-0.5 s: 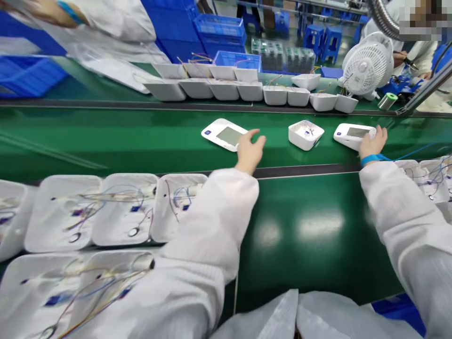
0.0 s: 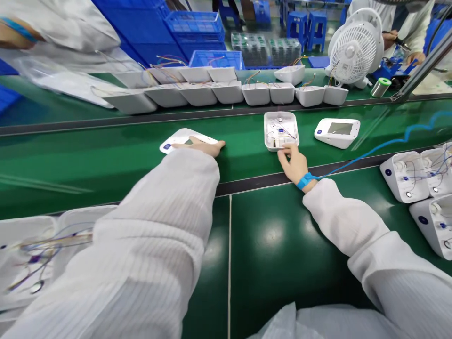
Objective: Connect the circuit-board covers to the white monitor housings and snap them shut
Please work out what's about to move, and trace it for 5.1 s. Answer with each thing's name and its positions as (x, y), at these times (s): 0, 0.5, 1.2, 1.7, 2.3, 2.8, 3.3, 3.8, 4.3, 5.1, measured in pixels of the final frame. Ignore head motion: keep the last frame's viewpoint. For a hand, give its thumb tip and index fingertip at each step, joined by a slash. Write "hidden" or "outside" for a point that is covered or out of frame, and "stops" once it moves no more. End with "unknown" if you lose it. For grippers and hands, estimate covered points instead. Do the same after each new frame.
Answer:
white display cover with circuit board: (188, 141) (194, 151) (189, 313) (226, 335) (258, 287) (261, 281) (270, 305) (267, 288) (275, 289) (275, 282)
white monitor housing with wires: (281, 131) (304, 215) (312, 284) stops
left hand: (231, 141)/(214, 124) (192, 140)/(224, 118) (140, 319)/(237, 225) (252, 286)/(280, 222) (272, 299)/(291, 243) (268, 291)/(290, 245) (275, 297)/(296, 239) (273, 293)/(296, 231) (276, 299)/(305, 241) (270, 278)/(304, 243)
right hand: (280, 152)/(281, 145) (330, 217)/(327, 221) (277, 271)/(278, 273) (291, 275)/(278, 272) (281, 272)/(282, 275) (276, 275)/(281, 275) (284, 284)/(281, 244) (311, 241)/(310, 238) (310, 237)/(309, 239) (313, 223)/(312, 223)

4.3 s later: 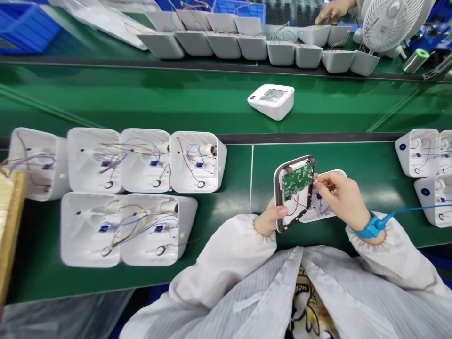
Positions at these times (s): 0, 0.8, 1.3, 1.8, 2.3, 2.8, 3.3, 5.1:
white display cover with circuit board: (295, 192) (295, 191) (298, 191) (298, 191) (302, 192) (317, 177) (296, 179) (302, 176)
left hand: (291, 208)/(314, 185) (285, 199)/(312, 188) (294, 204)/(316, 188) (295, 208)/(312, 196) (293, 206)/(313, 191) (317, 226)/(307, 161) (310, 223)/(302, 165) (298, 205)/(312, 175)
right hand: (319, 184)/(317, 186) (322, 175)/(320, 178) (313, 193)/(314, 198) (310, 191)/(312, 196) (308, 192)/(319, 158) (308, 201)/(309, 208) (309, 178)/(312, 179) (312, 175)/(314, 182)

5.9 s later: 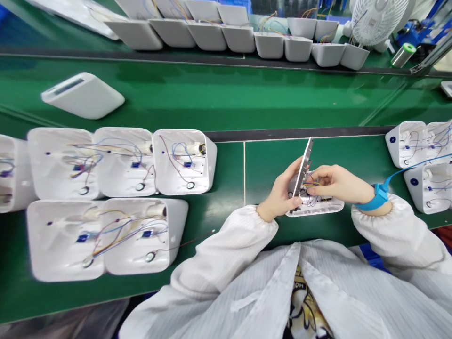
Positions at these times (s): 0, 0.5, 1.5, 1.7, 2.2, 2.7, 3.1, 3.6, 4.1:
white display cover with circuit board: (302, 171) (305, 172) (317, 190) (321, 193) (322, 190) (312, 187) (307, 186) (317, 181) (322, 176)
white monitor housing with wires: (316, 197) (316, 197) (325, 201) (324, 204) (325, 199) (316, 191) (310, 192) (317, 189) (324, 184)
left hand: (300, 204)/(305, 158) (303, 207)/(308, 157) (313, 216)/(317, 176) (310, 218)/(319, 180) (316, 219)/(320, 174) (309, 175)/(290, 149) (308, 157)/(300, 144) (311, 154)/(299, 142) (323, 207)/(311, 157)
right hand: (307, 191)/(308, 191) (311, 189)/(306, 187) (315, 175)/(311, 174) (330, 178)/(319, 177) (344, 180)/(333, 188) (322, 188)/(321, 170) (321, 188)/(318, 167) (327, 154)/(326, 163) (321, 181)/(323, 153)

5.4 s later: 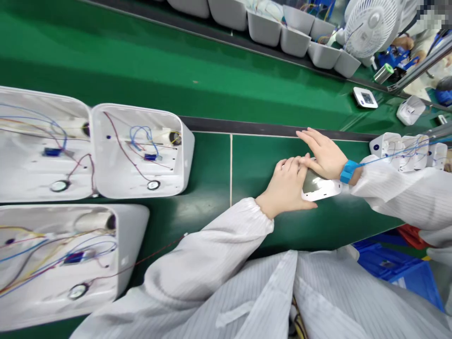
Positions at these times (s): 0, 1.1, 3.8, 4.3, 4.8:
white monitor housing with wires: (321, 188) (322, 188) outside stops
white display cover with circuit board: (365, 97) (365, 97) (303, 202) (289, 186) (263, 167)
left hand: (317, 206)/(310, 157) (314, 200)/(315, 157) (280, 169)/(323, 189) (273, 170)/(304, 178) (258, 162)/(278, 155)
right hand: (300, 158)/(298, 132) (303, 136)/(307, 137) (329, 168)/(325, 165) unknown

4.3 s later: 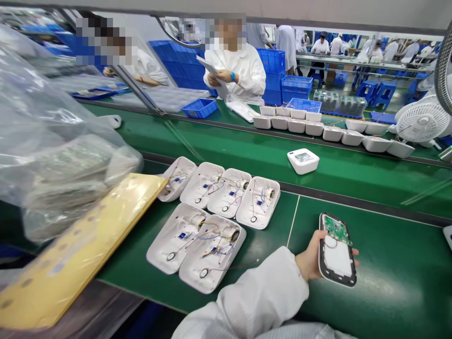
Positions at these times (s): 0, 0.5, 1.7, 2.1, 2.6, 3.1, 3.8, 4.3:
white display cover with circuit board: (337, 250) (318, 225) (315, 222) (311, 218) (309, 219) (317, 226) (321, 231) (322, 233)
left hand: (324, 230)/(353, 246) (314, 220)/(330, 217) (312, 223)/(329, 214) (312, 225)/(326, 210) (311, 224)/(323, 209) (314, 235)/(334, 221) (326, 255)/(338, 231) (327, 255)/(335, 227)

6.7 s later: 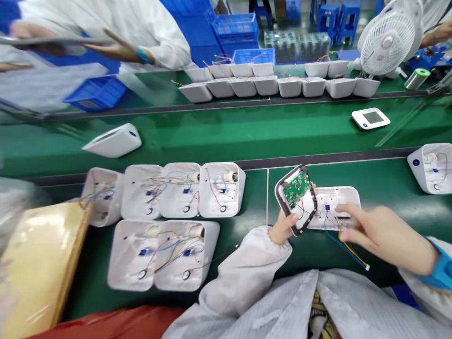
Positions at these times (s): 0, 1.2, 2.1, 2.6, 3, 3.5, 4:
white display cover with circuit board: (297, 199) (299, 201) (300, 200) (303, 202) (303, 205) (302, 202) hidden
white display cover with circuit board: (371, 119) (371, 119) (371, 119) (371, 119) (371, 119) (303, 122) (379, 173)
right hand: (333, 232)/(328, 215) (320, 192)/(325, 197) (311, 198)/(315, 203) (312, 203)/(307, 170) (314, 200)/(307, 170) (311, 131)/(311, 125) (398, 168)/(395, 166)

